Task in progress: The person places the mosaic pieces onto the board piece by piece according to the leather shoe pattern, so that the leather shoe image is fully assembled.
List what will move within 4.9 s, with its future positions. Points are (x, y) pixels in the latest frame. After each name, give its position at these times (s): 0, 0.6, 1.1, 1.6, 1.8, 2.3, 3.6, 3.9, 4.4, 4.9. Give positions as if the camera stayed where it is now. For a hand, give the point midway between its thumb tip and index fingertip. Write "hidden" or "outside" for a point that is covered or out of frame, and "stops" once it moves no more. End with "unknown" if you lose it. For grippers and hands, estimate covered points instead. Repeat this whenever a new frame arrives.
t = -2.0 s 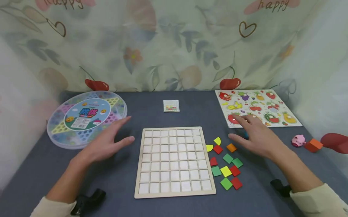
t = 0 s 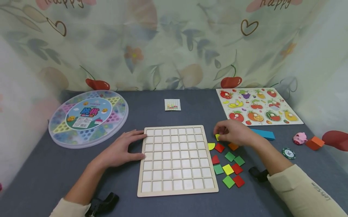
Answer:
yellow quarter-circle tile: (217, 137) (199, 133) (175, 139) (160, 150) (158, 154) stops
right hand: (214, 136) (199, 134) (176, 138) (162, 149) (159, 151) (159, 154) (191, 140) (203, 142) (208, 144) (209, 144)

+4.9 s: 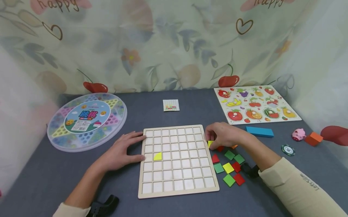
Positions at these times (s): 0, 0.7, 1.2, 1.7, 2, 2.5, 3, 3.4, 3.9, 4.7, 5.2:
yellow quarter-circle tile: (210, 143) (199, 129) (187, 139) (176, 153) (175, 155) stops
yellow square tile: (228, 168) (228, 168) (228, 168) (228, 168) (228, 168) (228, 168) (228, 168) (228, 168) (228, 168) (227, 168) (225, 162)
right hand: (208, 143) (196, 131) (185, 138) (174, 149) (173, 152) (177, 152) (188, 148) (199, 144) (215, 147) (224, 166) (221, 158)

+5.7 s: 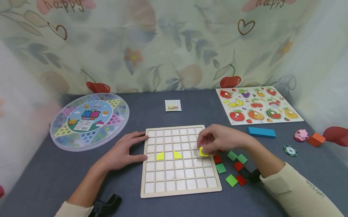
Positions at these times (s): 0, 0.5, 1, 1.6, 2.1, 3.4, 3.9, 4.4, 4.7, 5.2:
yellow square tile: (203, 152) (178, 159) (169, 165) stops
orange square tile: (235, 144) (235, 144) (235, 144) (235, 144) (235, 144) (235, 144) (235, 145) (224, 141) (202, 143) (168, 161)
right hand: (200, 150) (178, 156) (169, 161) (168, 161) (171, 160) (229, 144) (232, 143) (219, 137) (199, 140) (167, 155)

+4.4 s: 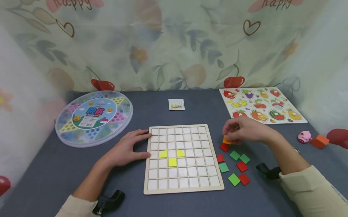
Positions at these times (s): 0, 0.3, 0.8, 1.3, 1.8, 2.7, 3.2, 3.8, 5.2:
orange square tile: (227, 140) (206, 142) (171, 159) (163, 163) stops
green square tile: (223, 167) (223, 167) (223, 167) (223, 167) (223, 167) (223, 167) (223, 167) (223, 167) (216, 157)
right hand: (223, 136) (202, 139) (171, 153) (162, 158) (162, 159) (182, 151) (197, 149) (216, 156) (214, 155)

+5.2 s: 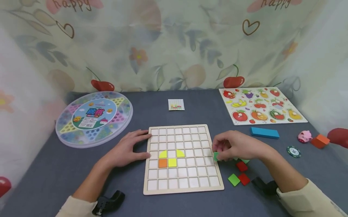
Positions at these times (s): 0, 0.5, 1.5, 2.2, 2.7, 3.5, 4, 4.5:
green square tile: (216, 157) (198, 151) (163, 173) stops
right hand: (214, 155) (196, 148) (162, 168) (162, 170) (174, 162) (210, 150) (219, 146) (222, 147)

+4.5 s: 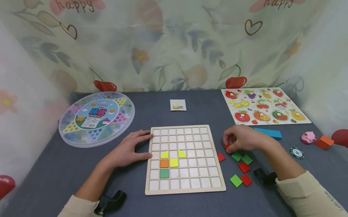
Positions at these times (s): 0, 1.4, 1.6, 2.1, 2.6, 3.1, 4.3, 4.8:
red square tile: (227, 148) (176, 169) (175, 172) stops
red square tile: (244, 168) (244, 168) (244, 168) (244, 168) (244, 168) (244, 168) (244, 167) (238, 160)
right hand: (224, 148) (175, 165) (173, 167) (172, 170) (176, 166) (201, 160) (237, 167) (233, 161)

